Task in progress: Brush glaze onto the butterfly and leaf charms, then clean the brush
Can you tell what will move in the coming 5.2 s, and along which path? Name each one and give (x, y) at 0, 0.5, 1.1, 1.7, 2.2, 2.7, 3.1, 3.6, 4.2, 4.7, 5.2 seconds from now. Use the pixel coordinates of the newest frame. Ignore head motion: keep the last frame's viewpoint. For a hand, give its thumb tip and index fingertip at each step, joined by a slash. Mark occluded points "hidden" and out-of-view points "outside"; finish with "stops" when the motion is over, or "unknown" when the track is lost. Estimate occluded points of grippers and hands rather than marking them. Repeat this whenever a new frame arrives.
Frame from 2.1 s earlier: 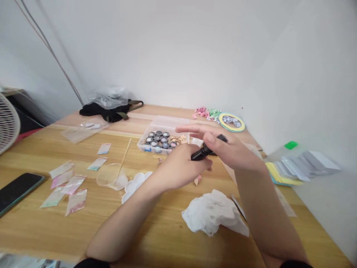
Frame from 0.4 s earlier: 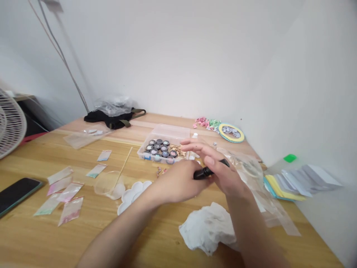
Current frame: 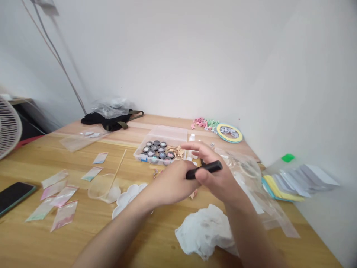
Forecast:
small black glaze bottle: (191, 174) (189, 170) (189, 166) (187, 169) (182, 167) (192, 166) (201, 166) (189, 190) (156, 235) (157, 231) (156, 231)
black bottle cap with brush: (211, 167) (209, 166) (202, 163) (202, 162) (201, 162) (215, 156) (225, 159) (241, 157) (260, 151) (271, 158) (279, 160)
left hand: (198, 180)/(204, 188) (193, 171)/(195, 180) (199, 171)/(195, 176) (201, 176)/(196, 182) (200, 175)/(198, 177) unknown
right hand: (192, 173)/(180, 149) (198, 157)/(186, 147) (195, 149)/(189, 148) (198, 155)/(193, 164) (194, 155)/(183, 160) (205, 146)/(191, 147) (218, 140)/(194, 149) (245, 128)/(213, 146) (258, 128)/(240, 132) (273, 133)/(232, 125) (284, 133)/(234, 115)

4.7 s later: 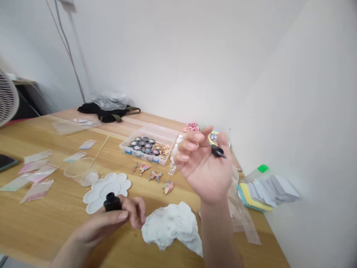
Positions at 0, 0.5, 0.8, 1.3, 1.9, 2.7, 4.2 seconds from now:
small black glaze bottle: (112, 204) (111, 204) (103, 173) (115, 145) (112, 148) (124, 147) (133, 153)
black bottle cap with brush: (218, 151) (222, 152) (213, 163) (156, 186) (160, 184) (152, 195) (167, 189)
left hand: (128, 221)/(135, 230) (127, 219)/(134, 230) (130, 163)/(135, 169) (129, 125)/(154, 127) (125, 125)/(153, 127) (137, 127)/(156, 130) (154, 138)/(165, 137)
right hand: (223, 130)/(191, 120) (228, 130)/(192, 111) (232, 138)/(176, 124) (154, 179)/(146, 129) (152, 180)/(159, 127) (169, 200)/(148, 131) (172, 193)/(173, 127)

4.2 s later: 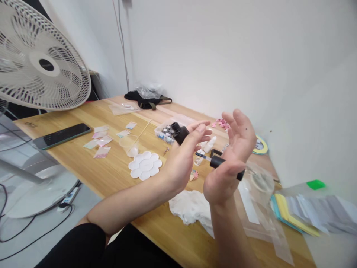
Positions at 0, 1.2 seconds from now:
small black glaze bottle: (181, 134) (205, 143)
black bottle cap with brush: (225, 167) (280, 191)
left hand: (203, 122)/(210, 124) (229, 136)/(240, 123)

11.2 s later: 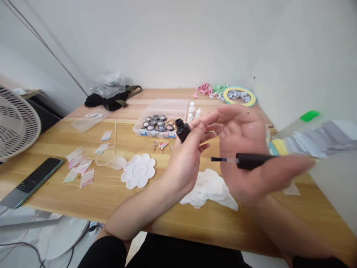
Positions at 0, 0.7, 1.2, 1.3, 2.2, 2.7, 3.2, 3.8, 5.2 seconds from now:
small black glaze bottle: (183, 131) (183, 132) (216, 150) (219, 152) (221, 154) (221, 155) (221, 154) (219, 154) (215, 156)
black bottle cap with brush: (254, 161) (269, 127) (305, 131) (306, 135) (290, 146) (289, 147) (274, 149) (252, 149) (232, 140)
left hand: (204, 121)/(210, 120) (207, 124)/(202, 112) (237, 146)/(239, 133) (239, 148)/(241, 146) (239, 153)/(234, 156) (239, 153)/(238, 153) (238, 154)/(233, 156) (237, 154)/(236, 157) (246, 177)/(237, 194)

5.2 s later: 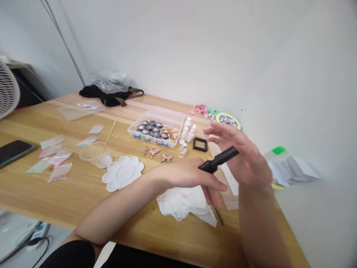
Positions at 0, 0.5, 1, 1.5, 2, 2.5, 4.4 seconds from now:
small black glaze bottle: (208, 167) (209, 170) (206, 163) (201, 154) (198, 152) (214, 174) (193, 140)
black bottle cap with brush: (225, 156) (225, 161) (222, 158) (218, 149) (214, 146) (227, 159) (197, 127)
left hand: (231, 189)/(222, 203) (231, 193)/(223, 202) (208, 164)/(200, 174) (195, 150)/(192, 153) (198, 152)/(193, 161) (238, 199)/(236, 216) (214, 148)/(212, 157)
right hand: (249, 141)/(214, 125) (237, 142)/(208, 147) (239, 139)/(208, 145) (245, 139)/(204, 138) (229, 142)/(206, 125) (269, 196)/(198, 122) (228, 137)/(199, 143)

